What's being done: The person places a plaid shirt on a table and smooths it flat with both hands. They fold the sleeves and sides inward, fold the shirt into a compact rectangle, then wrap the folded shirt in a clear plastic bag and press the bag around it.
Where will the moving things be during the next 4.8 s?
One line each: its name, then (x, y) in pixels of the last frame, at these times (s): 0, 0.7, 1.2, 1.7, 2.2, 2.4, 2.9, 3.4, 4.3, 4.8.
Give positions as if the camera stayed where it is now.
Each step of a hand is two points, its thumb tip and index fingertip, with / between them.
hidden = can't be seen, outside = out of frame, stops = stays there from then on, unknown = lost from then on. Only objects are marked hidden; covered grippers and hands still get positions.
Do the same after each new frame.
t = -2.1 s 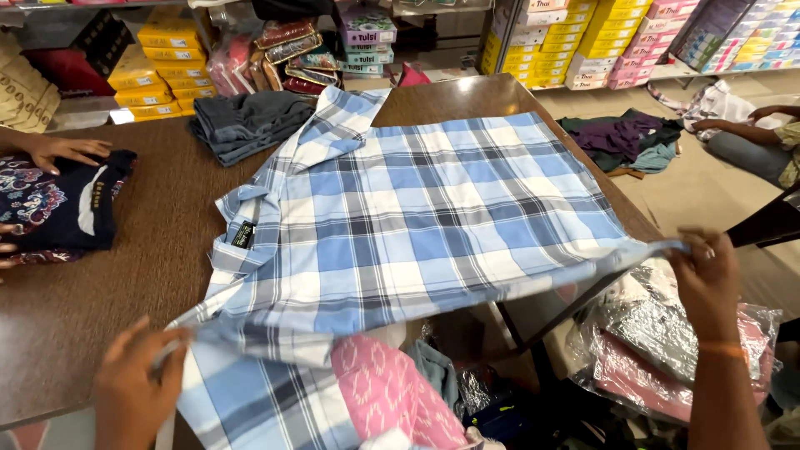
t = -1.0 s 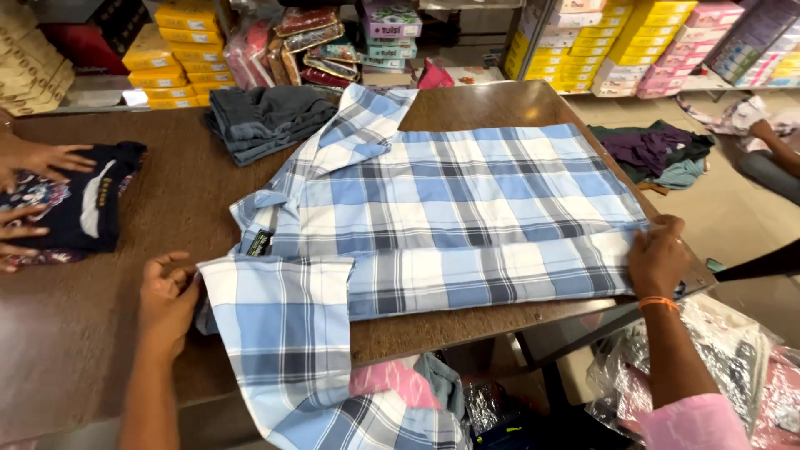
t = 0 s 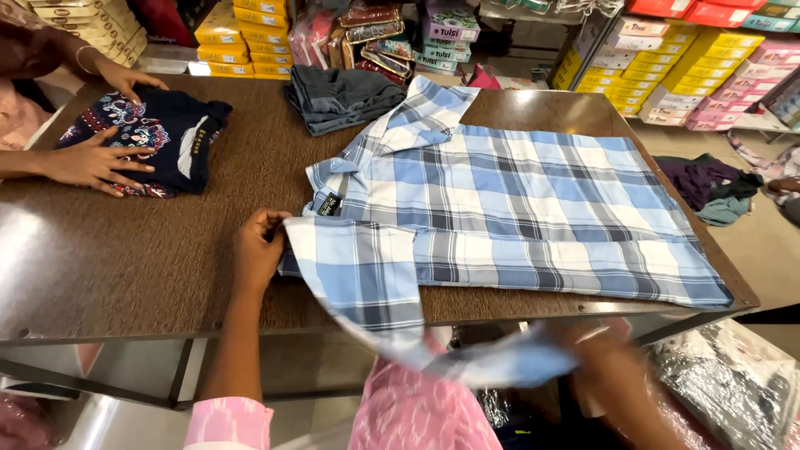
left hand: (285, 225)/(288, 216) (308, 248)/(309, 229) (307, 245)/(307, 230) (312, 250)/(314, 233) (311, 260)/(329, 234) (302, 272)/(334, 259) (401, 224)/(381, 207) (374, 209)/(360, 218) (397, 242)/(375, 210) (387, 231)/(362, 206)
right hand: (589, 358)/(579, 356) (676, 289)/(685, 286) (670, 255)/(686, 270) (721, 234)/(741, 232) (555, 249)/(588, 211) (531, 275)/(551, 239) (534, 265)/(559, 229) (530, 268)/(550, 235) (532, 271)/(559, 240) (600, 255)/(627, 235)

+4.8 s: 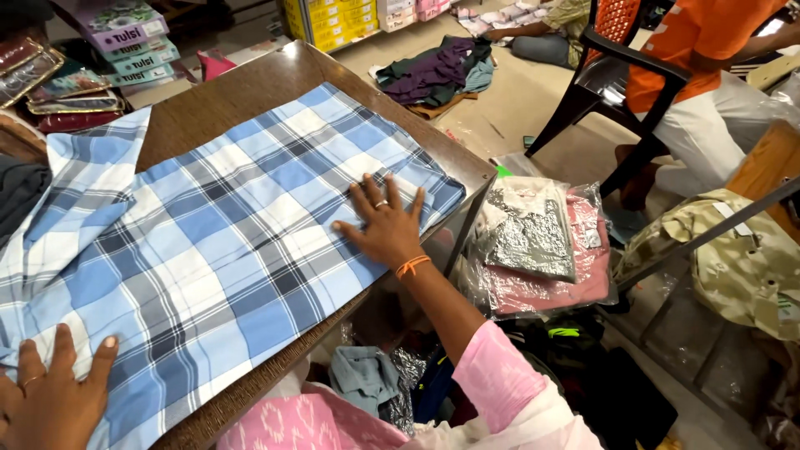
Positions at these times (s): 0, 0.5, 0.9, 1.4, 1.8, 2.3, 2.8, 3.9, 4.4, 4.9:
blue and white plaid shirt: (219, 247) (209, 284) (208, 290) (209, 290) (207, 292) (222, 285) (227, 281) (188, 309) (231, 308) (242, 307)
left hand: (111, 342)/(55, 336) (100, 364)/(48, 351) (85, 355)/(38, 380) (10, 273)/outside outside (46, 257)/(25, 268) outside outside outside outside
right hand: (335, 223)/(352, 183) (352, 216)/(369, 179) (358, 218)/(373, 180) (353, 220)/(368, 182) (354, 222)/(368, 185) (354, 220)/(368, 182) (356, 222)/(370, 184) (270, 124)/(270, 124) (352, 188)/(350, 173) (355, 166)/(358, 162)

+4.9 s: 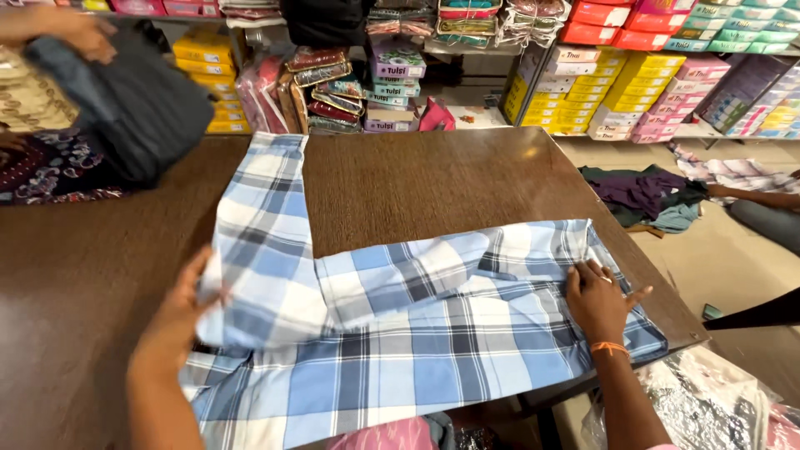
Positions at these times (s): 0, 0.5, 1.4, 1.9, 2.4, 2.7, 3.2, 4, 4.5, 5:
blue and white plaid shirt: (419, 331) (418, 319) (426, 288) (427, 288) (435, 281) (448, 296) (447, 296) (432, 303) (428, 302) (441, 303)
left hand: (221, 282)/(204, 248) (219, 302)/(196, 260) (255, 312)/(231, 284) (257, 305)/(235, 287) (229, 287)/(241, 276) (276, 309)/(268, 305) (281, 328)/(256, 290) (240, 327)/(245, 296) (242, 334)/(250, 301) (245, 329)/(250, 288)
right hand: (575, 268)/(576, 265) (586, 255)/(597, 260) (579, 245)/(588, 238) (581, 243)/(589, 238) (586, 246)/(590, 245) (535, 228)/(532, 215) (314, 240)/(324, 244) (389, 272)/(380, 280) (458, 254)/(478, 238) (476, 346)/(471, 311)

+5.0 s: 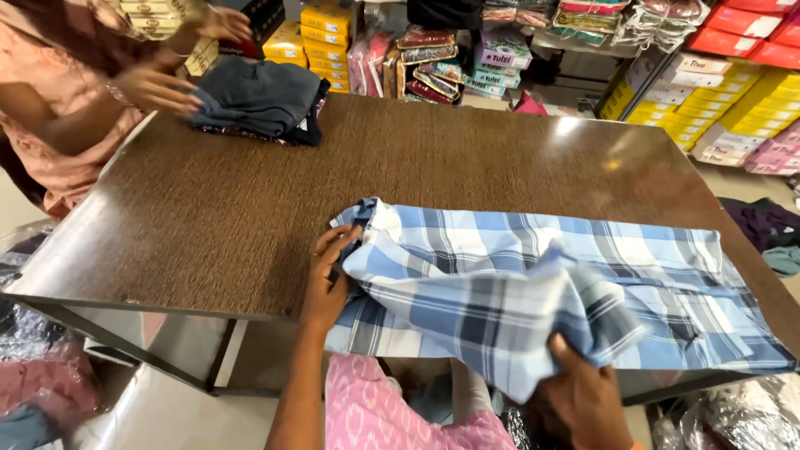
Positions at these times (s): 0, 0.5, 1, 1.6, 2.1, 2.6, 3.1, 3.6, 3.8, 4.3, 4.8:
blue and white plaid shirt: (531, 290) (549, 274) (538, 277) (531, 300) (511, 299) (497, 299) (502, 288) (503, 284) (493, 294) (506, 289) (494, 281)
left hand: (347, 272)/(361, 236) (371, 226)/(369, 205) (356, 209)/(358, 220) (375, 216)/(365, 197) (444, 271)/(426, 238) (428, 265)/(409, 232) (506, 282)/(490, 248) (386, 252)/(375, 227) (390, 254)/(379, 229) (393, 255)/(379, 229) (400, 245)/(392, 224)
right hand: (558, 341)/(557, 308) (663, 161)/(703, 133) (725, 152)/(756, 110) (681, 271)/(725, 261) (468, 266)/(497, 239) (632, 266)/(655, 251) (619, 260)/(641, 244) (621, 257)/(638, 249) (522, 253)/(538, 239) (550, 272)/(566, 248) (620, 273)/(639, 257)

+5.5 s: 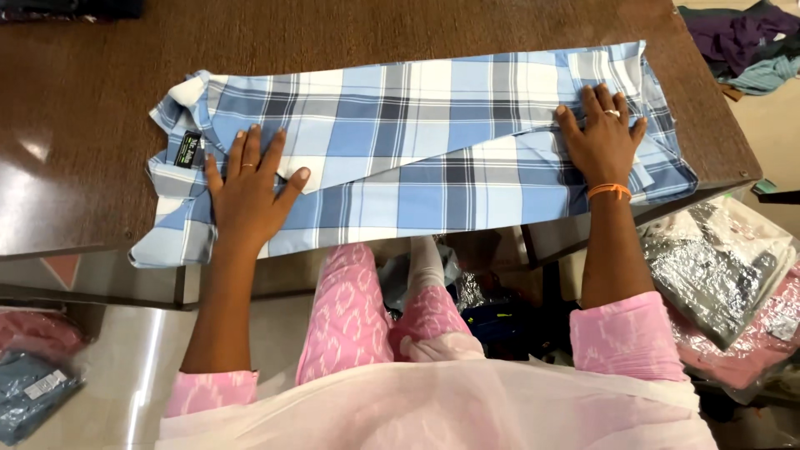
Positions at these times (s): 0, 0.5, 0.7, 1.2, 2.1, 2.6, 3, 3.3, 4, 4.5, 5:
blue and white plaid shirt: (412, 153) (412, 153) (412, 153) (412, 153) (412, 153) (412, 153) (411, 152) (413, 155) (332, 159) (324, 161) (318, 161)
right hand: (559, 111)/(587, 88) (562, 111)/(590, 91) (565, 110)/(593, 89) (567, 108)/(593, 90) (566, 104)/(590, 79) (418, 143)/(434, 101) (623, 76)/(699, 59) (617, 99)/(650, 98) (333, 175)/(352, 136) (478, 136)/(506, 105) (443, 130)/(444, 93)

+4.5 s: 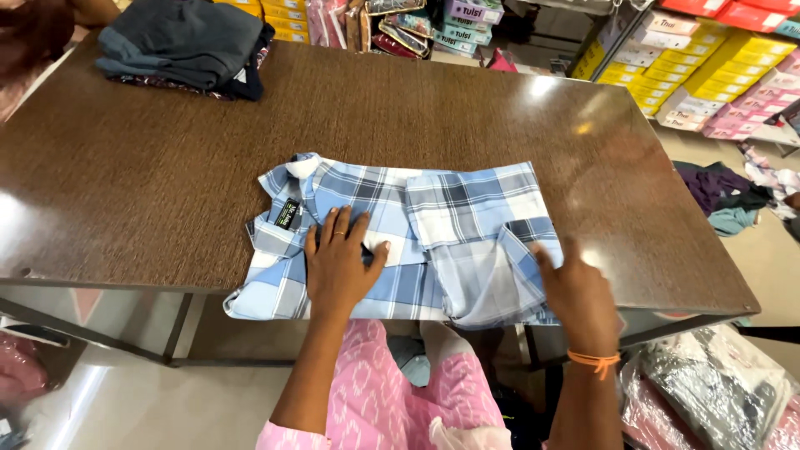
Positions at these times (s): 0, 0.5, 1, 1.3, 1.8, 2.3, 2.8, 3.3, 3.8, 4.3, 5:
left hand: (384, 245)/(363, 215) (383, 245)/(360, 214) (383, 242)/(361, 212) (382, 242)/(360, 212) (381, 242)/(358, 212) (368, 244)/(367, 227) (453, 320)/(438, 325) (446, 330)/(440, 316) (442, 316)/(441, 316) (428, 330)/(454, 282) (441, 317)/(456, 271)
right hand: (538, 249)/(564, 229) (516, 240)/(520, 211) (459, 314)/(481, 324) (465, 306)/(483, 313) (388, 325)/(388, 300) (474, 314)/(469, 288) (479, 315)/(470, 280) (481, 318)/(469, 281) (477, 322)/(472, 280) (487, 320)/(472, 280) (488, 323)/(474, 281)

